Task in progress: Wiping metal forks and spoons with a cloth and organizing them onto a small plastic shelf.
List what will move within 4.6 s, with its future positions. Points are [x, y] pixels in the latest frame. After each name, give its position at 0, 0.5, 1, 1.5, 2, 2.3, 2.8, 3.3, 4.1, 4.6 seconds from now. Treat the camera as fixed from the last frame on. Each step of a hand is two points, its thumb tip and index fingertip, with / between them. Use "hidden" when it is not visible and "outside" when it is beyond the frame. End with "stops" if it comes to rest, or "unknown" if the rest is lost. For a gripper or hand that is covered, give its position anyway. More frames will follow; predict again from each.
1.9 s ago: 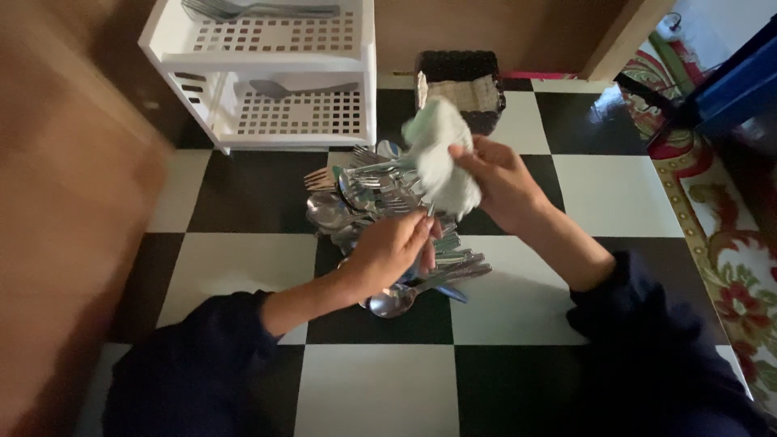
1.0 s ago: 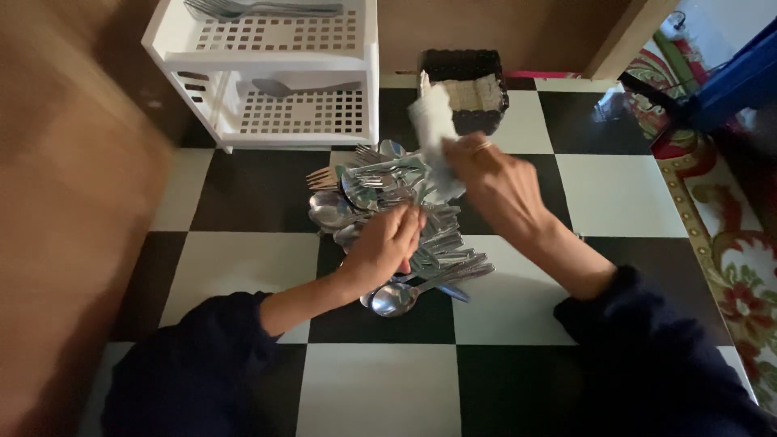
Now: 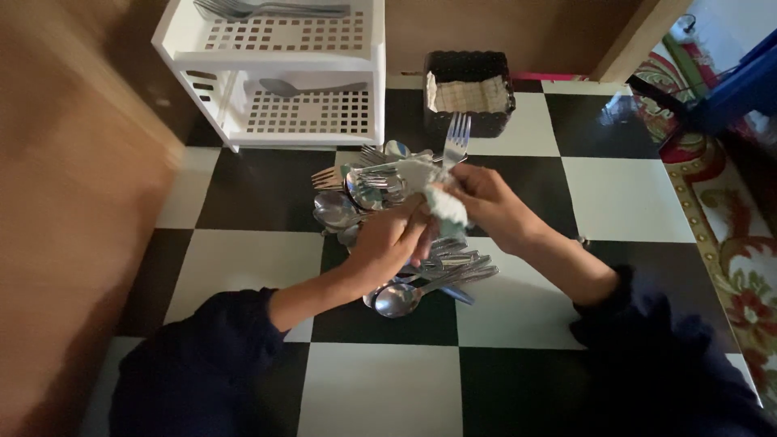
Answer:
white and green cloth: [435, 194] [424, 183] [425, 195] [429, 201] [428, 244] [475, 205] [421, 141] [417, 126] [450, 193] [463, 183]
metal fork: [447, 168] [422, 142] [429, 143] [428, 151] [406, 177] [402, 192] [412, 185] [410, 184] [418, 180] [412, 224]
left hand: [426, 209]/[437, 218] [419, 207]/[427, 234] [429, 225]/[430, 246] [397, 174]/[405, 185] [404, 171]/[419, 191] [402, 175]/[412, 196] [414, 203]/[412, 201] [412, 198]/[400, 202] [405, 181]/[430, 200] [412, 210]/[407, 207]
right hand: [440, 190]/[434, 194] [452, 174]/[431, 182] [444, 185]/[426, 185] [441, 192]/[431, 196] [431, 230]/[418, 203] [488, 225]/[470, 206] [459, 189]/[426, 163] [455, 183]/[422, 158] [448, 187]/[440, 160] [468, 191]/[457, 174]

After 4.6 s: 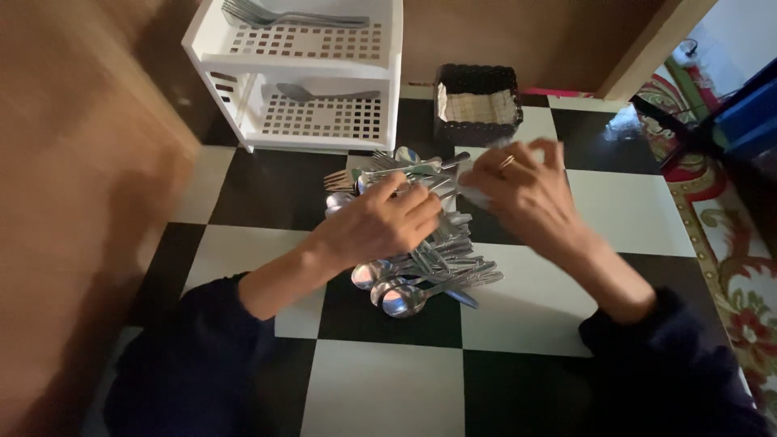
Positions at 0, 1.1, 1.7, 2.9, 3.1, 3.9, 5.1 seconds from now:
white and green cloth: [474, 188] [479, 176] [465, 191] [456, 197] [455, 198] [463, 196] [470, 191]
metal fork: [425, 225] [441, 279] [310, 12] [298, 11] [297, 9] [297, 9] hidden
left hand: [423, 213]/[419, 210] [429, 243]/[439, 246] [296, 12]/[313, 7] [323, 11]/[304, 22] [348, 21]/outside [370, 60]/[364, 59] [439, 181]/[439, 172]
right hand: [478, 196]/[468, 179] [491, 182]/[477, 160] [469, 191]/[457, 171] [463, 204]/[449, 180] [464, 203]/[448, 181] [475, 203]/[460, 178] [484, 179]/[468, 159]

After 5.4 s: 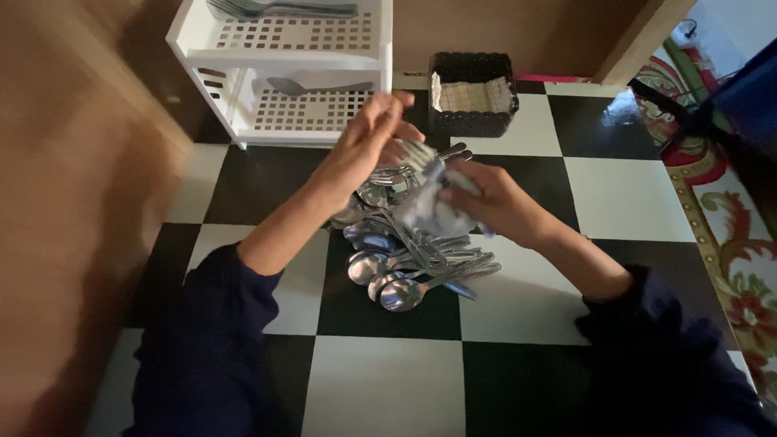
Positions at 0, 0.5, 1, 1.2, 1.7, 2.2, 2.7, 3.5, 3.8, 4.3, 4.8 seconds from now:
white and green cloth: [437, 206] [444, 239] [478, 210] [466, 115] [475, 191] [466, 209] [532, 136] [475, 194] [513, 152] [446, 199] [449, 203]
metal fork: [444, 182] [430, 177] [396, 204] [425, 196] [441, 204] [441, 209] [432, 189] [442, 207] [432, 184] [441, 209] [448, 170]
left hand: [408, 126]/[422, 127] [413, 140]/[446, 147] [410, 156]/[424, 187] [428, 183]/[437, 213] [445, 217]/[446, 225] [442, 215]/[438, 216] [437, 200]/[434, 216] [446, 215]/[431, 217] [432, 193]/[432, 209] [435, 216]/[440, 208] [436, 223]/[430, 227]
right hand: [441, 194]/[431, 187] [442, 206]/[436, 201] [491, 207]/[482, 198] [479, 164]/[466, 134] [470, 171]/[462, 170] [462, 183]/[467, 175] [563, 114]/[553, 102] [470, 161]/[478, 182] [534, 115]/[517, 136] [448, 187]/[431, 197] [446, 188]/[431, 189]

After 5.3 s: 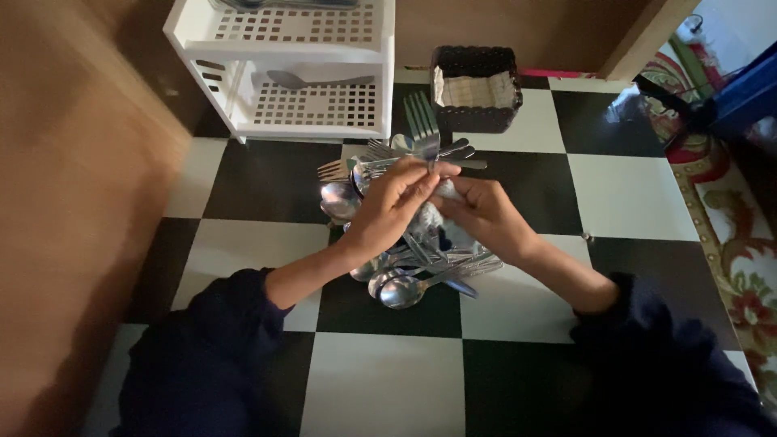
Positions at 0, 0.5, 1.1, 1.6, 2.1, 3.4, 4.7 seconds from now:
white and green cloth: [439, 212] [441, 275] [448, 222] [444, 217] [479, 173] [461, 182] [480, 192]
metal fork: [432, 170] [381, 165] [428, 217] [430, 222] [440, 219] [418, 201] [427, 187]
left hand: [433, 180]/[450, 174] [386, 147]/[403, 164] [444, 236]/[430, 229] [444, 235]/[427, 241] [452, 231]/[435, 235] [428, 213]/[421, 228] [417, 197]/[429, 209]
right hand: [434, 206]/[436, 212] [437, 264]/[433, 259] [443, 190]/[428, 172] [452, 185]/[454, 187] [489, 134]/[489, 155] [481, 170]/[465, 177] [475, 155]/[464, 164]

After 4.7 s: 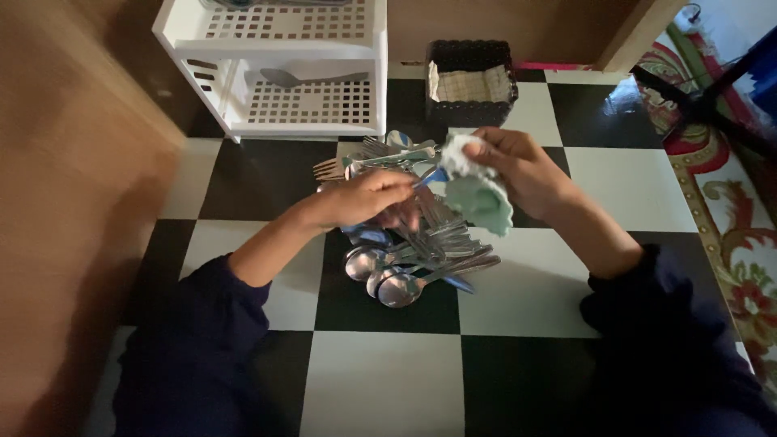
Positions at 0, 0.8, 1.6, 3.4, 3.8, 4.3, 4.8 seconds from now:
white and green cloth: [475, 188] [442, 189] [453, 183] [465, 192] stops
metal fork: [421, 183] [412, 165] [410, 195] hidden outside [277, 5] outside
left hand: [412, 194]/[424, 206] [414, 184]/[414, 166] [410, 179]/[411, 179] outside outside outside/[307, 1] [343, 4]/outside
right hand: [469, 151]/[459, 160] [437, 196]/[436, 182] [468, 199]/[459, 170] [474, 210]/[475, 185] [474, 210]/[471, 179] [473, 213]/[473, 187] [469, 216]/[469, 188]

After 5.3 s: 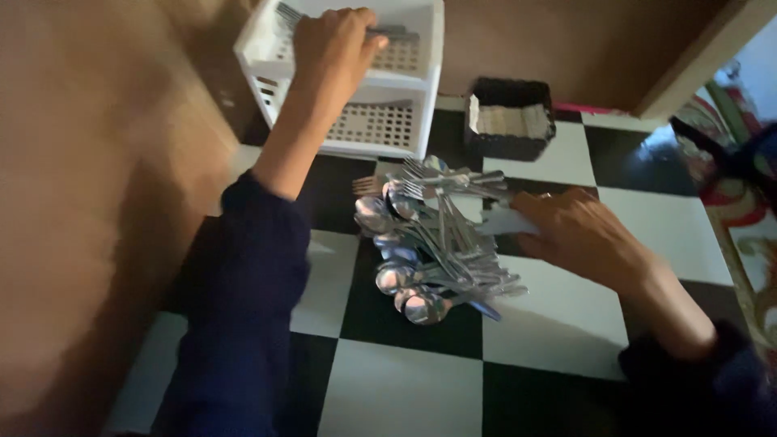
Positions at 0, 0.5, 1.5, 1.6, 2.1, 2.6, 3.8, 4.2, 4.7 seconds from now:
white and green cloth: [506, 222] [523, 210] [525, 210] [524, 210] [526, 188] [513, 205] [488, 203] [509, 183] [501, 207]
metal fork: [454, 182] [454, 182] [469, 181] [470, 178] [486, 187] [517, 222] [505, 240] [509, 246] [505, 192]
left hand: [393, 45]/[377, 37] [450, 175]/[450, 172] [458, 187]/[455, 180] [452, 179]/[452, 177] [477, 191]/[471, 197] [499, 247]/[494, 241] [489, 260]/[488, 243] [504, 264]/[502, 252] [473, 207]/[472, 199]
right hand: [514, 240]/[518, 218] [534, 228]/[544, 209] [534, 225]/[547, 210] [536, 225]/[550, 211] [533, 180]/[532, 179] [509, 190]/[528, 156] [496, 211]/[484, 210] [523, 182]/[509, 174] [505, 208]/[505, 198]

